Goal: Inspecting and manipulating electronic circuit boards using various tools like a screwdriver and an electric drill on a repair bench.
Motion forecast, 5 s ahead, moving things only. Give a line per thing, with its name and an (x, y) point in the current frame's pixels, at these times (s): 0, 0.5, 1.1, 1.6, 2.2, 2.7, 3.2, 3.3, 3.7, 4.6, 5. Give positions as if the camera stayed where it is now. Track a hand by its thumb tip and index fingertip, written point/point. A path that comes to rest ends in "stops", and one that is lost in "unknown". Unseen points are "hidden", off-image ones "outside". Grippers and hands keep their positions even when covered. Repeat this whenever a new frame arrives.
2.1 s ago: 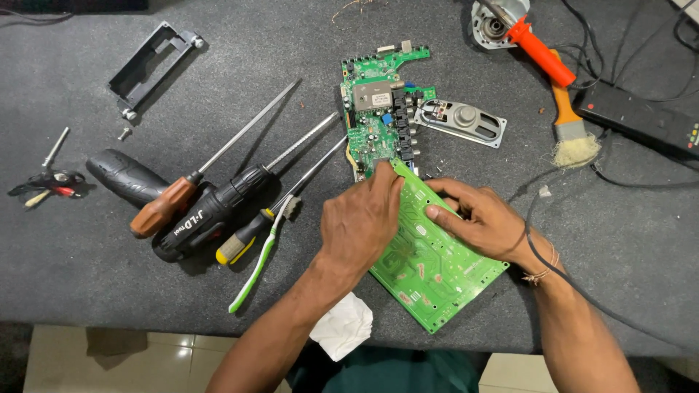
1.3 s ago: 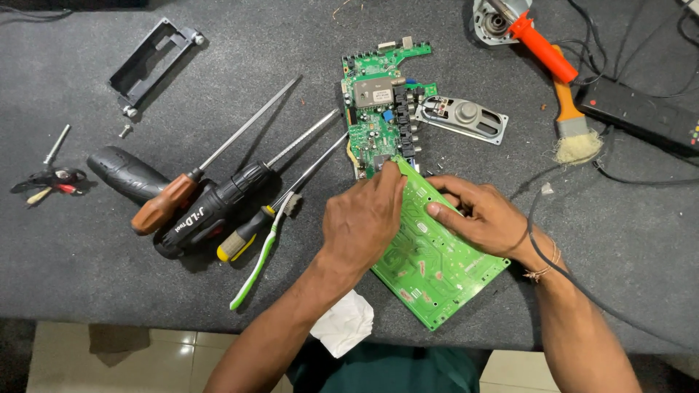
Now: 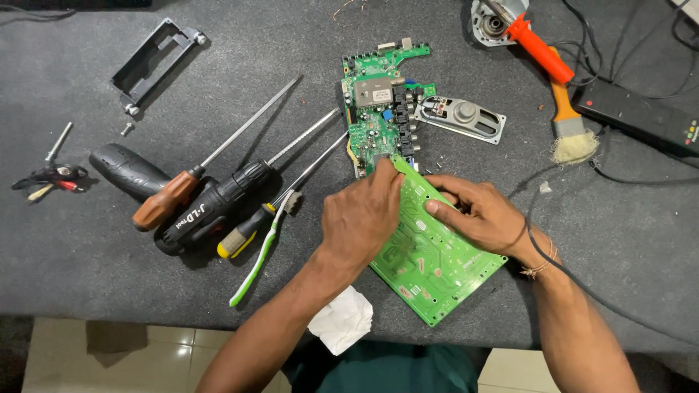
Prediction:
large green circuit board: (426, 242) (425, 243) (424, 243) (425, 241) (424, 241) (420, 230) stops
small red screwdriver: hidden hidden hidden hidden hidden (353, 267) (320, 262) (314, 256) (427, 225) (524, 142) (534, 135)
small flat metal blade: hidden hidden hidden hidden hidden hidden hidden hidden (368, 234) (395, 222) (309, 259)
left hand: (399, 176)/(390, 183) (399, 178)/(393, 185) (399, 172)/(390, 179) (400, 176)/(391, 182) (405, 179)/(396, 184) (372, 283)/(336, 264) (309, 263)/(288, 262) (301, 263)/(280, 253) (397, 236)/(383, 224) (423, 225)/(421, 204) (335, 240)/(331, 212)
right hand: (429, 207)/(415, 186) (428, 207)/(415, 186) (427, 207)/(413, 186) (430, 206)/(417, 183) (430, 205)/(417, 184) (435, 199)/(424, 178) (459, 171)/(459, 152) (461, 173)/(463, 156) (446, 228)/(435, 179) (504, 146)/(508, 126) (517, 140)/(539, 115)

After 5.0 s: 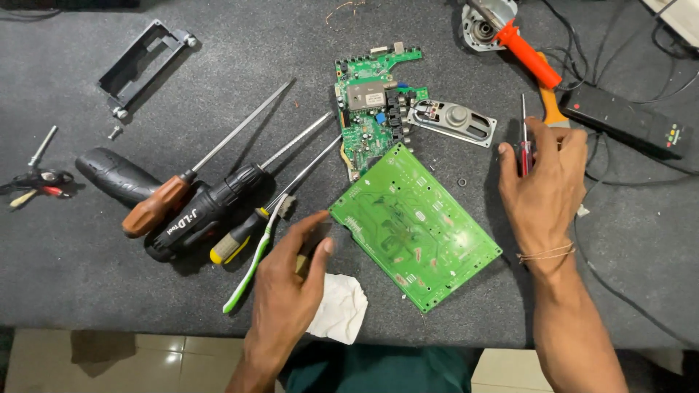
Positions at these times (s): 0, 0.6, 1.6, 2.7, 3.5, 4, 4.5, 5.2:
small red screwdriver: (524, 140) (515, 128) (516, 127) (517, 128) (512, 144) stops
black cordless drill: (196, 216) (196, 216) (196, 216) (196, 216) (196, 216) (218, 203) (176, 213) (121, 330)
small flat metal blade: (304, 263) (264, 309) hidden hidden (258, 277) (217, 237) (174, 195) outside
left hand: (329, 244)/(325, 216) (309, 299)/(297, 305) (307, 388)/(297, 380) (333, 386)/(335, 376) (252, 282)/(264, 263) (243, 209)/(205, 197) (216, 204)/(161, 206) (117, 306)/(118, 283)
right hand: (507, 144)/(528, 120) (489, 152)/(494, 133) (479, 154)/(487, 138) (477, 158)/(484, 138) (482, 157)/(485, 142) (487, 156)/(487, 142) (487, 155)/(486, 145) (453, 205)/(448, 199)

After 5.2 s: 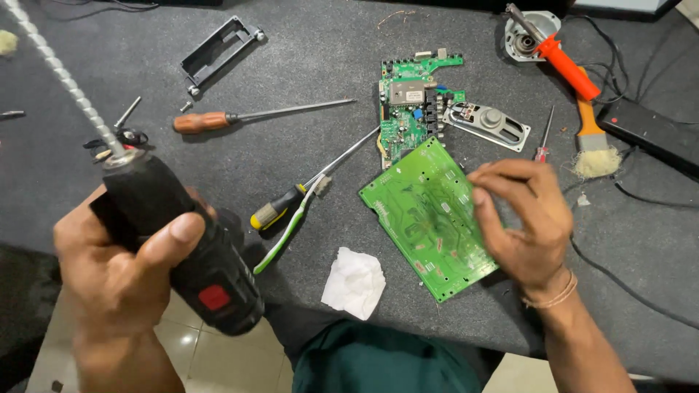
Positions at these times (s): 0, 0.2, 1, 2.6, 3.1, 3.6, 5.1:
black cordless drill: (183, 246) (185, 301) (550, 335) (596, 256) stops
yellow and black screwdriver: (309, 182) (309, 182) (309, 182) (306, 182) (306, 184) (311, 182) (334, 177)
green and white toothbrush: (293, 224) (293, 224) (293, 224) (306, 195) (303, 195) (314, 184) (317, 181)
black remote control: (652, 131) (652, 131) (652, 131) (652, 131) outside hidden (393, 141)
small flat metal blade: (107, 211) (72, 217) hidden (286, 203) (288, 198) (293, 186) hidden
left hand: (190, 216)/(190, 203) (145, 267)/(203, 240) (526, 298)/(527, 266) (308, 209)/(284, 186) (308, 198)/(282, 196) (316, 191)/(279, 195) (321, 146)/(309, 167)
right hand: (479, 186)/(475, 181) (402, 354)/(384, 293) outside/(560, 283) (696, 202)/(675, 222) outside unknown

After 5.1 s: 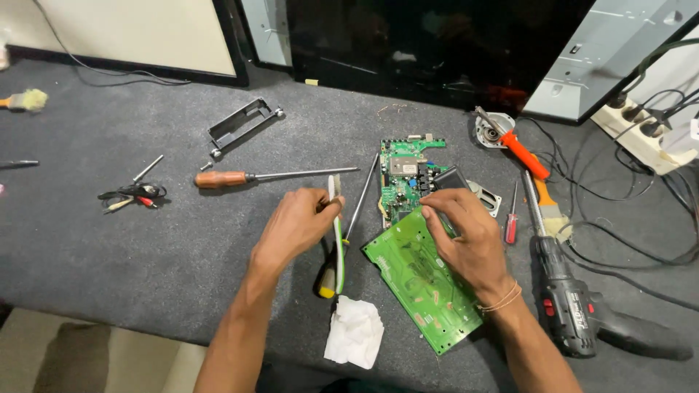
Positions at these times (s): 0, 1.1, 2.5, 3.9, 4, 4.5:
yellow and black screwdriver: (348, 233) (348, 227) (348, 241) (337, 237) (330, 236) (337, 238)
green and white toothbrush: (339, 235) (494, 200) stops
left hand: (340, 206)/(327, 223) (352, 216)/(346, 220) (287, 171)/(285, 174) (346, 201)/(334, 197) (342, 199)/(332, 193) (387, 214)/(382, 211)
right hand: (427, 208)/(423, 205) (502, 213)/(499, 204) (497, 214)/(497, 204) (499, 216)/(492, 208) (504, 216)/(495, 208) (447, 216)/(444, 210)

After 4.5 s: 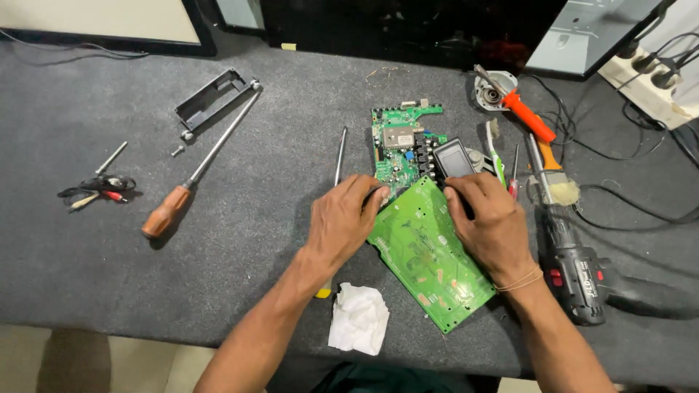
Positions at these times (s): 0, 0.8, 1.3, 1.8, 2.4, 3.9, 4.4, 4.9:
left hand: (382, 193)/(377, 190) (413, 193)/(406, 191) (407, 205)/(402, 199) (403, 202)/(396, 207) (410, 198)/(399, 204) stops
right hand: (448, 191)/(444, 185) (434, 199)/(436, 180) (437, 220)/(438, 187) (433, 223)/(435, 197) stops

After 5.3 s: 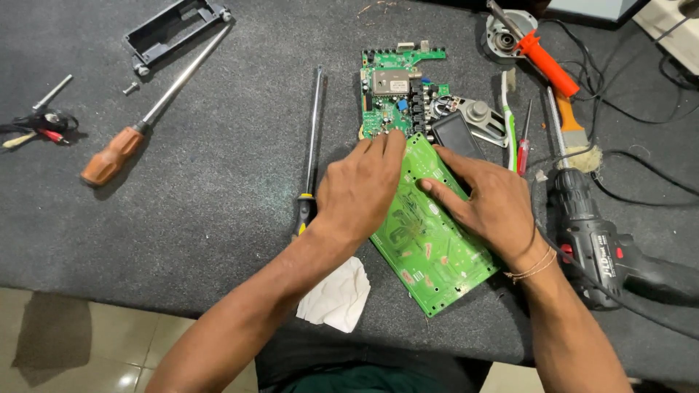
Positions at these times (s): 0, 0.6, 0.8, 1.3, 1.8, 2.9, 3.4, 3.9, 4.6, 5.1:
left hand: (399, 154)/(393, 156) (407, 156)/(392, 157) (403, 156)/(391, 158) (402, 156)/(392, 156) (394, 144)/(379, 139) (389, 159)/(395, 152) (388, 167)/(400, 170) (397, 172)/(402, 176) stops
right hand: (426, 183)/(433, 149) (424, 182)/(431, 151) (425, 182)/(432, 150) (425, 182)/(432, 150) (425, 183)/(432, 148) (436, 175)/(435, 149) stops

